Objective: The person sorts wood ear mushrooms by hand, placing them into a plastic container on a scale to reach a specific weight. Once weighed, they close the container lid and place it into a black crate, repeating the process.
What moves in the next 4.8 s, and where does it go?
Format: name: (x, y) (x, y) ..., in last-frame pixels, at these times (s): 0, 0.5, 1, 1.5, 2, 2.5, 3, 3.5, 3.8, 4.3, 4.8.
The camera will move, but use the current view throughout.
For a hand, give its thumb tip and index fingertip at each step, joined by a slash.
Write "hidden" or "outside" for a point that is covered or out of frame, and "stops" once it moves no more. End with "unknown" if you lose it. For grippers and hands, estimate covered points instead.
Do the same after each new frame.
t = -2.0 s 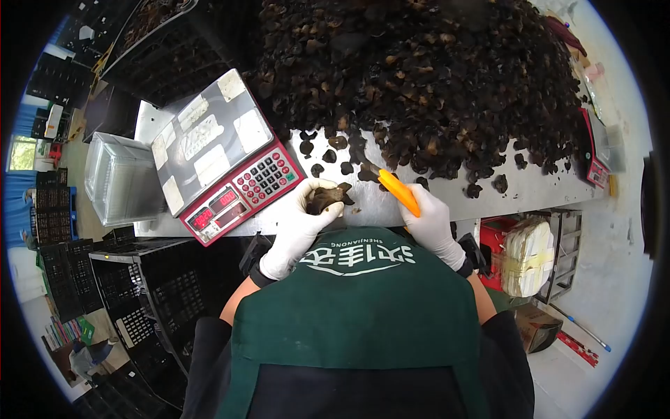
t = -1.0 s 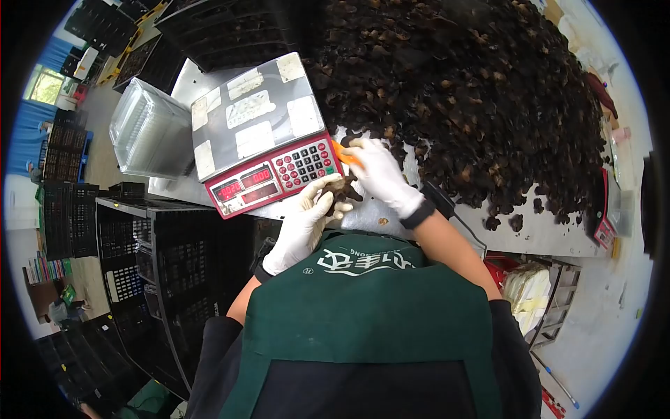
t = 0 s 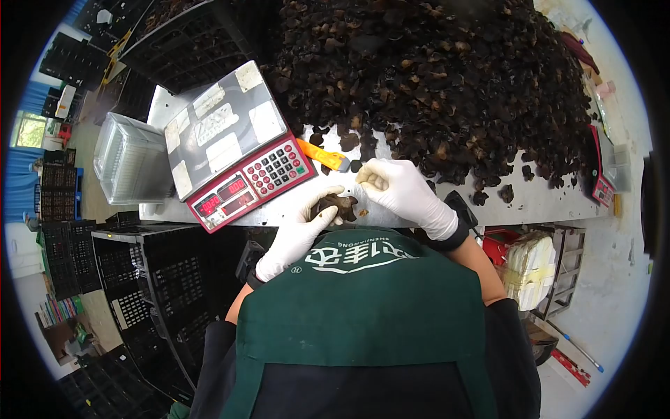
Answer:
clear plastic clamshell container: hidden hidden hidden hidden hidden (120, 151) (128, 97) (211, 120) (210, 131) (215, 121) (215, 121)
small bunch of wood ear mushrooms: (334, 206) (340, 203) (333, 201) (355, 164) (389, 137) (405, 129) (386, 156) (217, 131) stops
left hand: (334, 211)/(343, 191) (339, 214)/(346, 192) (334, 214)/(334, 186) (309, 231)/(300, 203) (165, 290)/(149, 290) (125, 171)/(127, 176) (117, 142)/(119, 130) (228, 169)/(225, 162) (246, 182)/(253, 157) (383, 191)/(396, 160) (383, 181)/(387, 167)
right hand: (361, 190)/(361, 182) (379, 173)/(375, 168) (355, 195)/(347, 187) (359, 169)/(351, 156) (382, 142)/(381, 129) (393, 134)/(390, 110) (393, 144)/(383, 130) (205, 141)/(209, 126) (403, 168)/(419, 140) (411, 171)/(430, 135) (409, 147)/(410, 136)

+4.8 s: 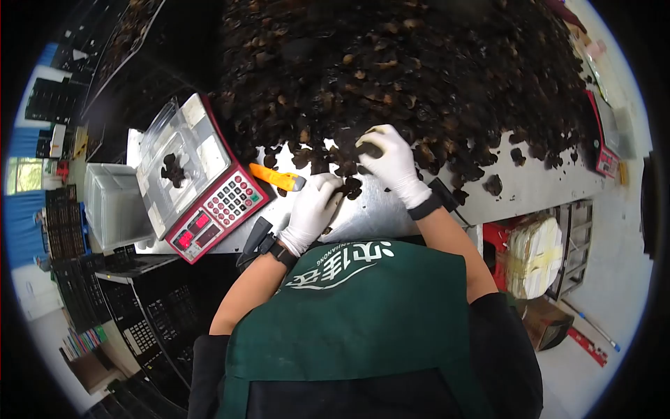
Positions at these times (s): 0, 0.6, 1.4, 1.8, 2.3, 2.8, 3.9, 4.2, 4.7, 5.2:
handful of wood ear mushrooms: (366, 150) (334, 148) (172, 141) (168, 157) (167, 164) (169, 192) (177, 172) stops
left hand: (340, 197)/(340, 183) (303, 205)/(304, 199) (159, 184)/(149, 169) (162, 170)/(150, 164) (162, 176)/(155, 176) (156, 211)/(138, 192) (322, 191)/(327, 155) (351, 195)/(359, 158) (394, 173)/(408, 147) (422, 161)/(436, 142)
right hand: (364, 154)/(362, 142) (330, 111)/(312, 110) (147, 121)/(145, 129) (155, 143)/(151, 149) (149, 152)/(148, 156) (175, 197)/(152, 190) (437, 242)/(438, 240) (444, 184)/(474, 154) (446, 157)/(453, 146) (441, 155)/(444, 150)

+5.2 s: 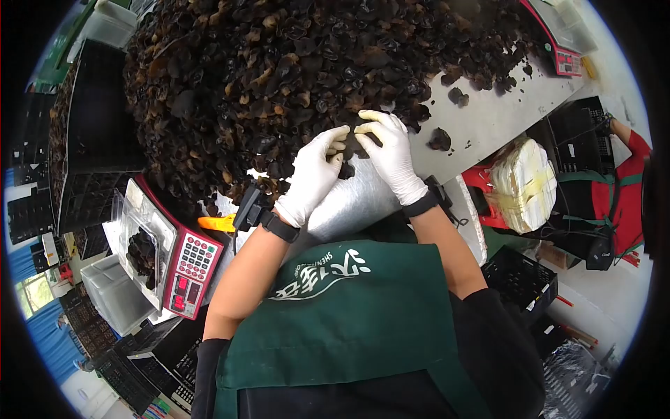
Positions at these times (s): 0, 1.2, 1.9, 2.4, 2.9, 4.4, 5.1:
wood ear mushroom piece: (352, 142) (345, 179) (344, 185) (357, 196) (352, 192) hidden hidden
wood ear mushroom piece: hidden hidden hidden hidden hidden (361, 104) (305, 169)
left hand: (340, 154)/(347, 128) (340, 184)/(346, 173) (334, 197)/(333, 192) (339, 199)/(341, 202) (339, 196)/(338, 191) (308, 188)/(308, 185) (307, 182)/(310, 172)
right hand: (359, 138)/(361, 131) (350, 177)/(343, 165) (348, 186)/(338, 180) (366, 189)/(348, 185) (359, 187)/(345, 181) (359, 105)/(356, 93) (319, 184)/(317, 163)

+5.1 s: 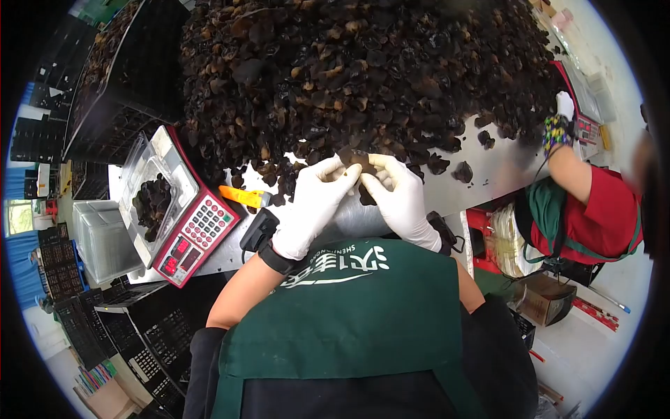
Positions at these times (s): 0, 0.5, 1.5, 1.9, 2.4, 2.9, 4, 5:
wood ear mushroom piece: (356, 161) (357, 167) (353, 180) (352, 181) (347, 180) (306, 159) (199, 217) hidden
left hand: (356, 173)/(358, 166) (351, 175)/(357, 170) (351, 195)/(353, 174) (350, 191)/(349, 181) (340, 188)/(338, 178) (299, 168)/(299, 129) (198, 221)/(198, 206) (118, 236)/(103, 218)
right hand: (365, 178)/(367, 159) (361, 182)/(365, 164) (358, 191)/(364, 190) (361, 192)/(362, 192) (371, 177)/(373, 176) (356, 186)/(347, 156) (234, 131)/(222, 139) (233, 170)/(224, 154)

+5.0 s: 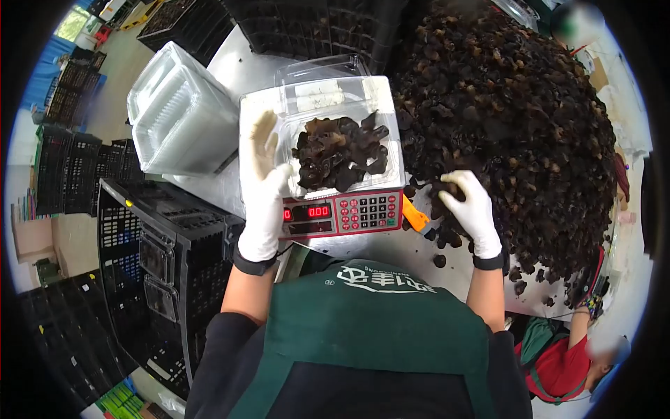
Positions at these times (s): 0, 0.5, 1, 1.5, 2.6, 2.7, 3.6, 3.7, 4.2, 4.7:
clear plastic clamshell container: (335, 131) (335, 131) (335, 131) (335, 131) (348, 134) (349, 135) (351, 145) (351, 145) (355, 169) (145, 339)
handful of wood ear mushrooms: (337, 153) (337, 153) (337, 153) (337, 153) (337, 153) (337, 153) (337, 153) (337, 153) (349, 178) (142, 341)
handful of wood ear mushrooms: (446, 196) (313, 160) (411, 139) (441, 167) hidden hidden hidden hidden hidden hidden
left hand: (290, 163)/(261, 110) (251, 168)/(222, 121) (286, 163)/(286, 130) (234, 123)/(220, 96) (294, 93)/(279, 69) (294, 98)/(285, 68) (296, 185)/(298, 171) (296, 186)/(292, 163) (301, 230)/(285, 195) (132, 384)/(110, 358)
right hand: (444, 197)/(447, 178) (328, 159)/(308, 134) (404, 118)/(393, 111) (441, 129)/(425, 131) (412, 148)/(415, 143) (410, 166)/(415, 163) (430, 157)/(414, 151) (405, 166)/(401, 160) (409, 204)/(407, 218) (289, 300)/(277, 300)

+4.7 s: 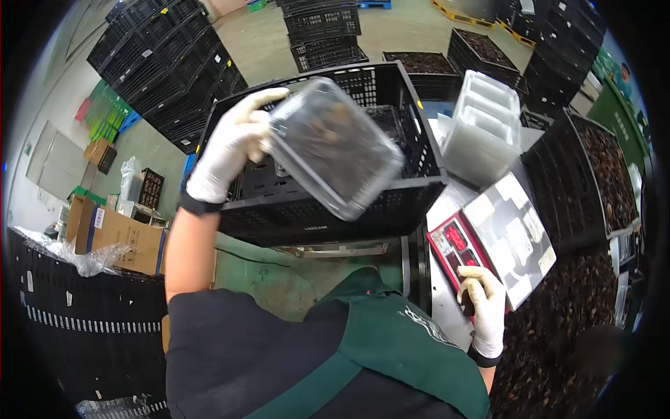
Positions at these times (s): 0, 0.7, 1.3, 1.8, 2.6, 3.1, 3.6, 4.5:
clear plastic clamshell container: (333, 147) (256, 149) (261, 140) hidden hidden hidden hidden hidden
clear plastic clamshell container: hidden hidden hidden (505, 120) (537, 241) (532, 270) (530, 265) (536, 272)
handful of wood ear mushrooms: hidden hidden hidden hidden hidden (497, 355) (538, 341) (526, 278)
left hand: (272, 128)/(282, 95) (285, 185)/(270, 152) (268, 173)/(258, 171) (480, 131)/(481, 128) (506, 252)/(509, 250) (492, 284)/(511, 277) (498, 278)/(507, 275) (509, 280)/(521, 275)
right hand: (470, 280)/(461, 272) (472, 253)/(466, 250) (481, 300)/(477, 294) (472, 344)/(471, 340) (472, 359)/(499, 347) (492, 362)/(501, 357) (554, 339)/(551, 327) (464, 386)/(483, 381)

